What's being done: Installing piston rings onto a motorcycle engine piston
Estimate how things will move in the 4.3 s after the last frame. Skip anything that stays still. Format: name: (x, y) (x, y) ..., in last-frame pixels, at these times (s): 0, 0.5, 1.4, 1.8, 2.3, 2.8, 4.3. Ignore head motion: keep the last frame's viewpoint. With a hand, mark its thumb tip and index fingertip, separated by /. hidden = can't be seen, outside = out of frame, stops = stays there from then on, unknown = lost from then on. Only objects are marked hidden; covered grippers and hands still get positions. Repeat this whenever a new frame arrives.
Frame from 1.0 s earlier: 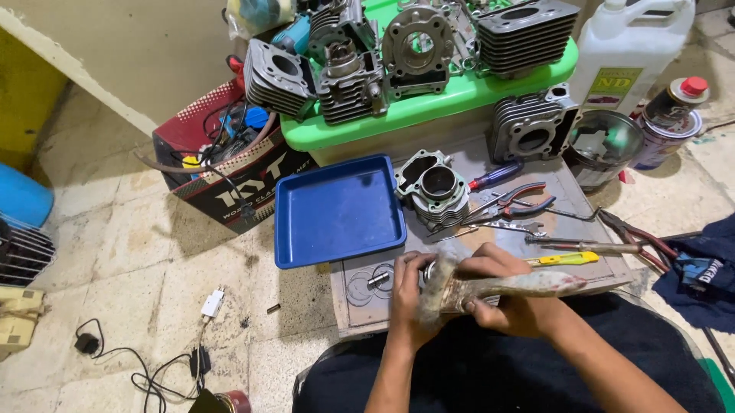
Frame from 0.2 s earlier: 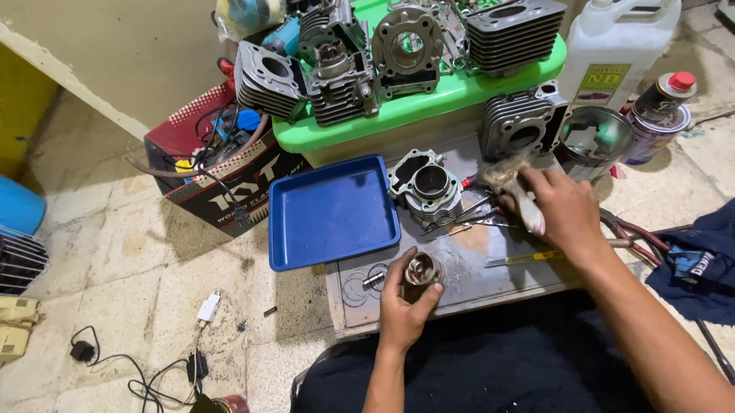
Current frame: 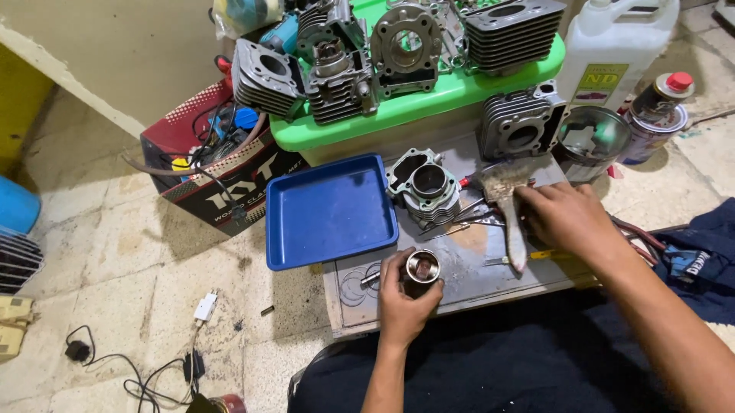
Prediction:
metal engine piston: (420, 272) (428, 276) (433, 277) (435, 277) (437, 277) stops
thin dark metal tool: (541, 237) (539, 238) (444, 273) (459, 275) (444, 273) (445, 280) (450, 271)
left hand: (440, 283)/(414, 251) (440, 288)/(422, 255) (445, 291)/(425, 260) (437, 295)/(427, 259) (437, 296)/(431, 259) (441, 296)/(429, 260) (449, 294)/(435, 258)
right hand: (531, 222)/(515, 187) (550, 241)/(550, 238) (452, 285)/(456, 271) (450, 281)/(445, 265) (448, 284)/(447, 273) (454, 293)/(444, 280) (463, 281)/(455, 269)

